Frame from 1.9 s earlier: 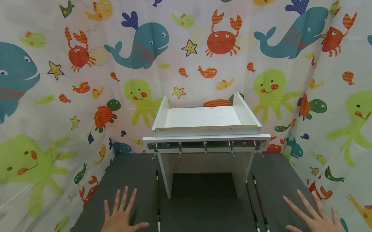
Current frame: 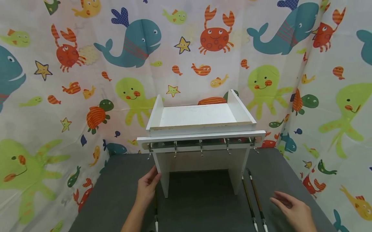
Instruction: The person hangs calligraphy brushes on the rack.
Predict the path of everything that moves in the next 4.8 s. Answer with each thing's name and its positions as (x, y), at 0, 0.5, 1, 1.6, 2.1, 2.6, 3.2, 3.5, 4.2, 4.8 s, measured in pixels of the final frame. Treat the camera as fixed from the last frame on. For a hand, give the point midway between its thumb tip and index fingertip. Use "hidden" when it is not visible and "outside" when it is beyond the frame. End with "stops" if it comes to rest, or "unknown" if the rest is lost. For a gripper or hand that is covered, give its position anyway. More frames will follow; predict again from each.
brown calligraphy brush: (257, 200) (257, 200) (257, 200) (257, 200) (261, 203) (262, 203) (266, 201) (267, 198) (267, 185) (263, 187)
right hand: (272, 194) (265, 193) (263, 193) (260, 195) (259, 198) (261, 198) (265, 195) (266, 194) (265, 181) (260, 183)

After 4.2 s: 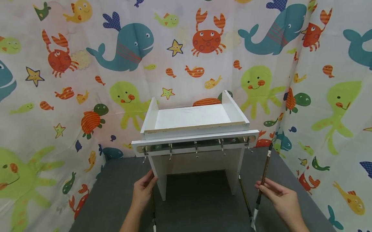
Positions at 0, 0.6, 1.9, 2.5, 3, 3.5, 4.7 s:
brown calligraphy brush: (262, 184) (258, 186) (233, 200) (232, 200) (230, 196) (228, 188) (222, 176)
right hand: (261, 179) (256, 182) (234, 199) (233, 200) (230, 196) (227, 189) (242, 190)

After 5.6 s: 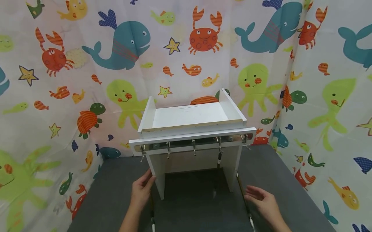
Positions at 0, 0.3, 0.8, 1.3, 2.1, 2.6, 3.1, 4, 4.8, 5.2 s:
dark mottled calligraphy brush: (245, 200) (245, 200) (245, 200) (249, 200) (255, 201) (253, 195) (255, 190) (257, 184) (236, 190) (222, 197)
right hand: (246, 189) (248, 191) (248, 195) (248, 197) (253, 196) (250, 191) (251, 186) (252, 182) (234, 195) (223, 204)

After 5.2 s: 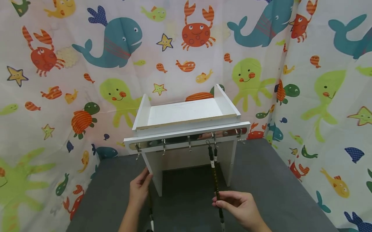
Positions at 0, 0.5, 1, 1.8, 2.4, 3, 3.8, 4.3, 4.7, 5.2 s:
dark mottled calligraphy brush: (217, 189) (205, 195) (200, 194) (181, 174) stops
left hand: (153, 169) (153, 169) (153, 169) (153, 168) (153, 170) (153, 170) (150, 172) (145, 182) (146, 190) (150, 195)
right hand: (219, 197) (212, 202) (209, 202) (207, 188) (243, 156) (232, 157) stops

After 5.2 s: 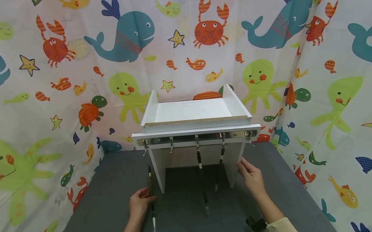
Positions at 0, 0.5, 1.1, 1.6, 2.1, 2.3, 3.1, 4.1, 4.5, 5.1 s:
brown calligraphy brush: (152, 197) (152, 197) (148, 200) (147, 191) (143, 186) (142, 185) (137, 178) (151, 177) (160, 178) (167, 184)
left hand: (153, 192) (154, 193) (152, 191) (151, 190) (148, 185) (147, 184) (144, 179) (158, 183) (165, 186) (171, 191)

